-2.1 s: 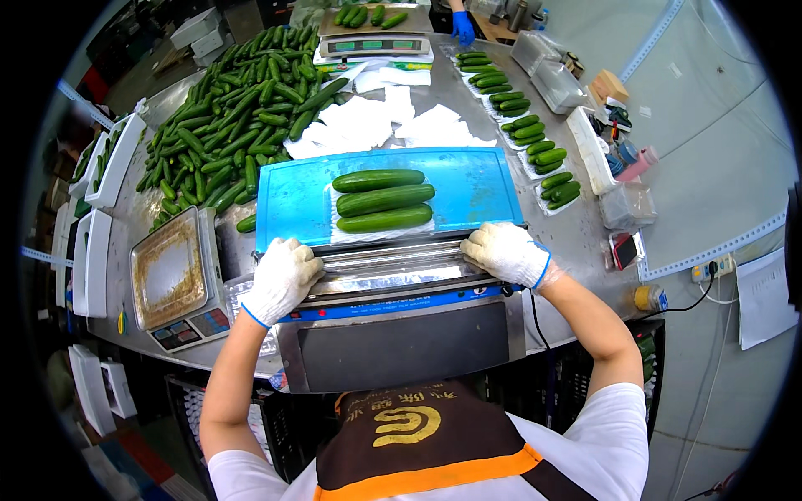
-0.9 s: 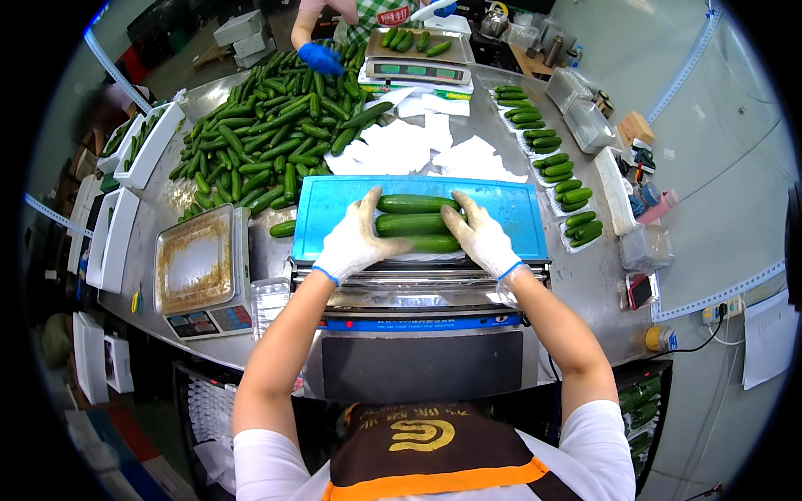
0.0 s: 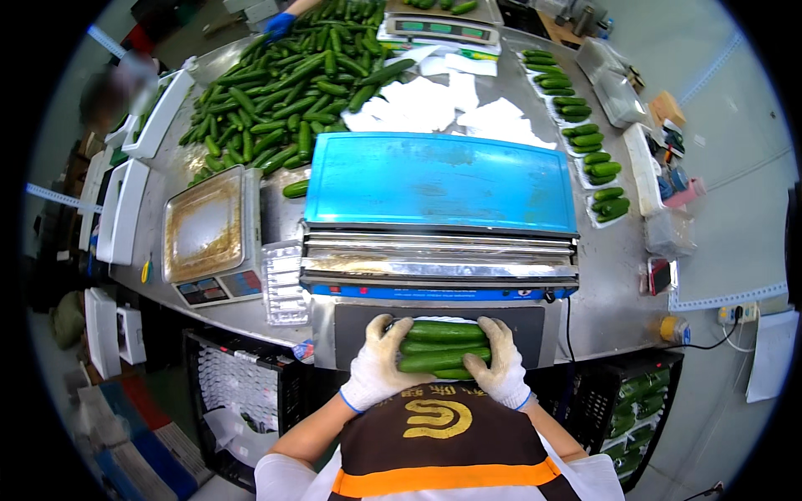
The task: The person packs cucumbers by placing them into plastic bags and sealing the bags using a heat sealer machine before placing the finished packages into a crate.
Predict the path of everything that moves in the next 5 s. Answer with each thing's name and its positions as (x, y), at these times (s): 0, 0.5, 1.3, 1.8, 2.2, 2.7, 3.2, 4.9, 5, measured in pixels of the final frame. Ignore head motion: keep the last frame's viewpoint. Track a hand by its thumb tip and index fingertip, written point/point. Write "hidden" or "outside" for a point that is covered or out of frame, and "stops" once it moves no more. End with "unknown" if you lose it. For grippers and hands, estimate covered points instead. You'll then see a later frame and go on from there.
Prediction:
blue hinged sealer lid: (441, 183) (441, 183) (441, 183) (451, 185) (455, 149) (454, 93) stops
left hand: (428, 375)/(406, 317) (281, 227)/(284, 224) (289, 214)/(296, 217) (293, 222)/(299, 227) (293, 219)/(300, 224) (329, 200)/(323, 182) (359, 172)/(342, 175) (348, 242)/(352, 222) (346, 246)/(350, 227)
right hand: (467, 358)/(485, 319) (595, 237)/(591, 233) (576, 241)/(570, 242) (578, 240)/(587, 243) (623, 160)/(619, 156) (552, 193)/(552, 176) (530, 196)/(529, 194) (585, 247)/(574, 235) (575, 249)/(565, 238)

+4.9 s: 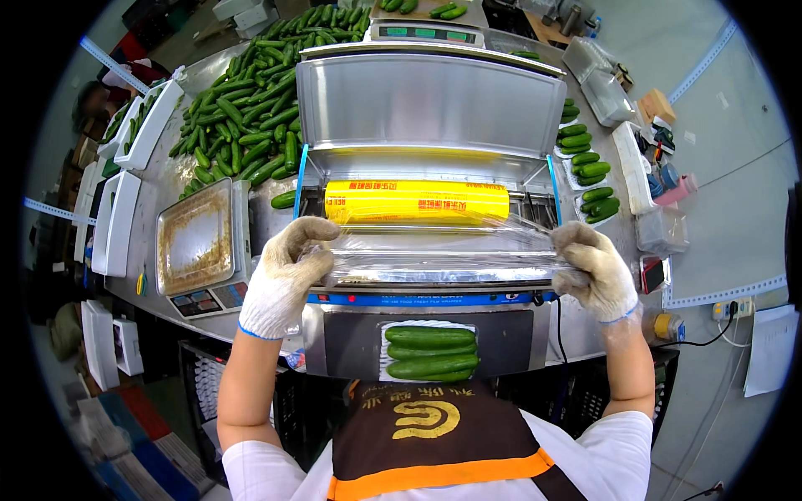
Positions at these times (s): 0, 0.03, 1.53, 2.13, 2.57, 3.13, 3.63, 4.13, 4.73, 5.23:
blue hinged sealer lid: (430, 100) (430, 100) (422, 99) (414, 110) (428, 106) (430, 109) (425, 103) (422, 182) (419, 187) (429, 185)
clear plastic film sheet: (441, 248) (439, 249) (422, 267) stops
left hand: (329, 257)/(332, 237) (327, 260)/(330, 241) (350, 186)/(335, 188) (354, 190)/(336, 191) (359, 189)/(333, 192) (359, 185)/(338, 188) (348, 165)/(344, 176) (280, 233)/(274, 241) (292, 223)/(299, 221) (283, 228)/(281, 219)
right hand: (568, 251)/(557, 239) (558, 253)/(548, 242) (480, 65)/(497, 59) (501, 88)/(510, 72) (495, 82)/(508, 69) (498, 88)/(507, 71) (535, 87)/(543, 66) (537, 230)/(523, 196) (435, 240)/(427, 202) (440, 245)/(429, 206)

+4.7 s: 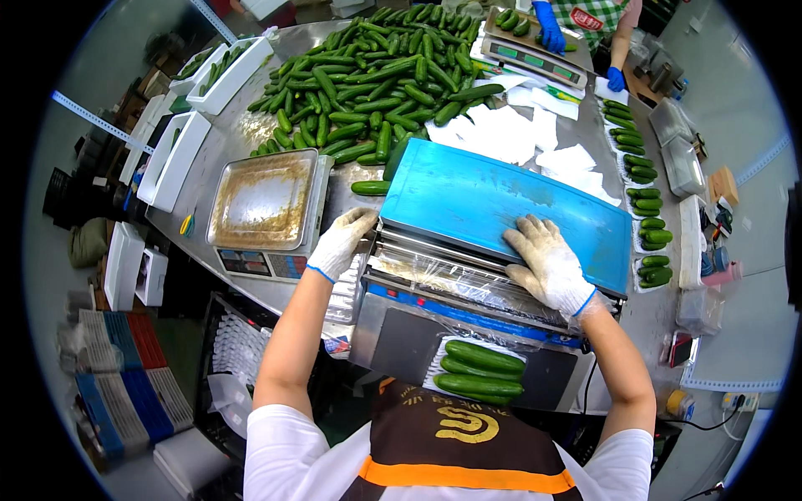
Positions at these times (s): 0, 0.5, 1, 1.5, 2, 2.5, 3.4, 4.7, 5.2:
tray of cucumbers: (480, 371) (480, 371) (477, 373) (505, 399) (540, 253) (511, 219) stops
clear plastic film sheet: (476, 283) (476, 283) (476, 283) (476, 283) (476, 283) (476, 283) (476, 283) (497, 286) (491, 285)
left hand: (373, 213)/(379, 213) (364, 216)/(361, 206) (441, 391)/(432, 339) (490, 405)/(489, 362) (525, 252)/(520, 200) (460, 211)/(444, 168) (424, 336)/(416, 327) (426, 261)/(418, 263) (424, 263)/(419, 263)
right hand: (512, 269)/(513, 231) (515, 275)/(515, 235) (519, 391)/(536, 360) (538, 402)/(550, 381) (580, 258)/(590, 238) (579, 235)/(598, 213) (506, 398)/(506, 393) (562, 419)/(570, 412) (564, 295)/(595, 266)

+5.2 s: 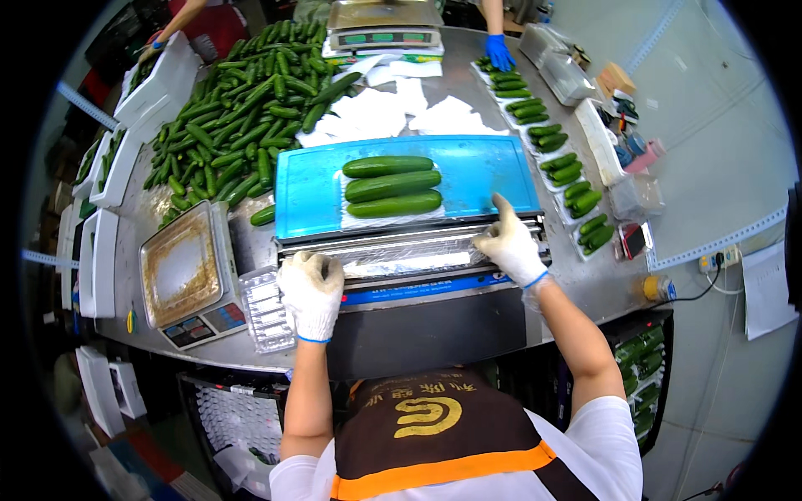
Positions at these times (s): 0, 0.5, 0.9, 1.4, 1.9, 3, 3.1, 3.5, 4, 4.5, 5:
tray of cucumbers: (392, 187) (392, 187) (392, 187) (393, 189) (430, 344) (438, 348) (426, 346) (321, 372) (233, 406) (238, 375) (220, 398)
clear plastic film sheet: (407, 258) (430, 294) (386, 185) (393, 191) (429, 342) (436, 350) (423, 350) (310, 390) (221, 418) (228, 380) hidden
left hand: (332, 264)/(328, 266) (285, 325)/(300, 336) (326, 137)/(325, 138) (381, 206)/(340, 183) (385, 357)/(360, 325) (369, 334)/(404, 325) (348, 340)/(378, 320) (320, 407)/(313, 366) (226, 400)/(230, 406) (233, 368)/(234, 395) (212, 385)/(195, 391)
right hand: (480, 238)/(501, 199) (568, 253)/(546, 251) (430, 127)/(425, 126) (423, 186)/(445, 177) (473, 348)/(481, 310) (475, 308)/(454, 312) (463, 305)/(443, 306) (359, 374)/(347, 335) (335, 386)/(329, 380) (327, 387)/(322, 380) (394, 356)/(388, 346)

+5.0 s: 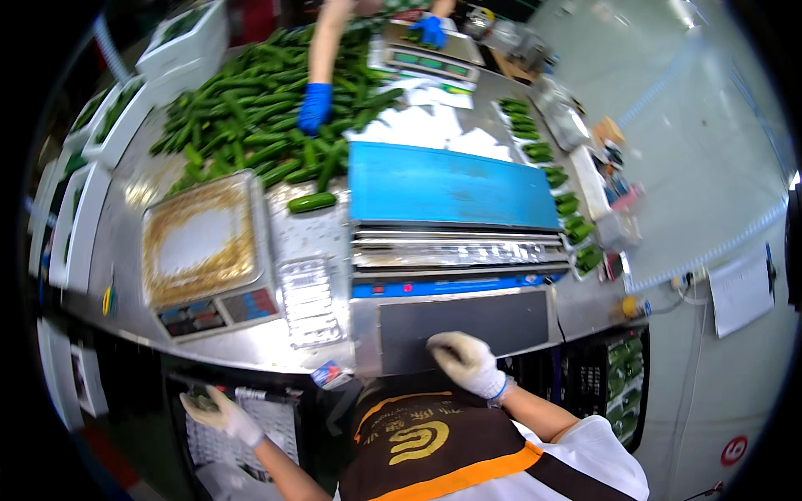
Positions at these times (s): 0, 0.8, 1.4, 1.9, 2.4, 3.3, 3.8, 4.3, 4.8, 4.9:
tray of cucumbers: (586, 259) (586, 259) (559, 265) (569, 281) (522, 183) (470, 188) stops
green cucumber: hidden hidden hidden hidden hidden (458, 171) (439, 141) (457, 175) stops
green cucumber: hidden hidden hidden hidden hidden (454, 187) (498, 150) (486, 160) (454, 192) (454, 192)
left hand: (208, 388)/(185, 394) (479, 301)/(496, 273) (558, 272)/(540, 260) (570, 271)/(549, 259) (519, 176)/(488, 152) (430, 176)/(413, 163) (425, 167)/(413, 139) (431, 154)/(423, 152) (418, 162)/(413, 152) (426, 162)/(424, 150)
right hand: (440, 350)/(435, 340) (541, 302)/(543, 293) (576, 251)/(575, 249) (585, 268)/(582, 270) (536, 175)/(535, 169) (475, 175)/(473, 164) (511, 163)/(509, 155) (506, 176)/(503, 159) (499, 168)/(496, 157) (496, 162)/(492, 154)

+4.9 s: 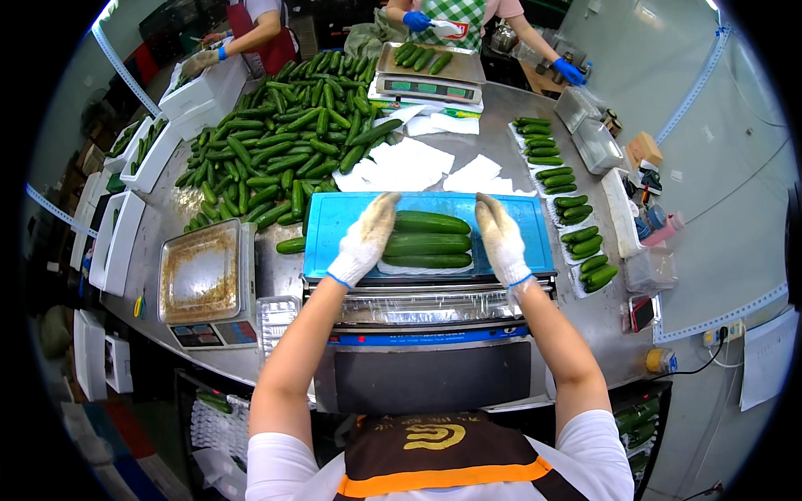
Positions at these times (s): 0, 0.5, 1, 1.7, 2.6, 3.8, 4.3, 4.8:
tray of cucumbers: (426, 243) (439, 244) (433, 243) (433, 243) (436, 241) (447, 422) (418, 405) (252, 431)
left hand: (391, 212)/(396, 197) (418, 219)/(414, 209) (316, 275)/(310, 264) (342, 356)/(335, 374) (417, 259)/(380, 222) (392, 394)/(424, 375) (348, 369)/(378, 351) (262, 420)/(270, 398)
right hand: (476, 207)/(479, 196) (463, 230)/(462, 214) (545, 266)/(548, 250) (548, 349)/(532, 344) (462, 252)/(482, 233) (457, 386)/(437, 390) (471, 352)/(442, 348) (317, 421)/(299, 386)

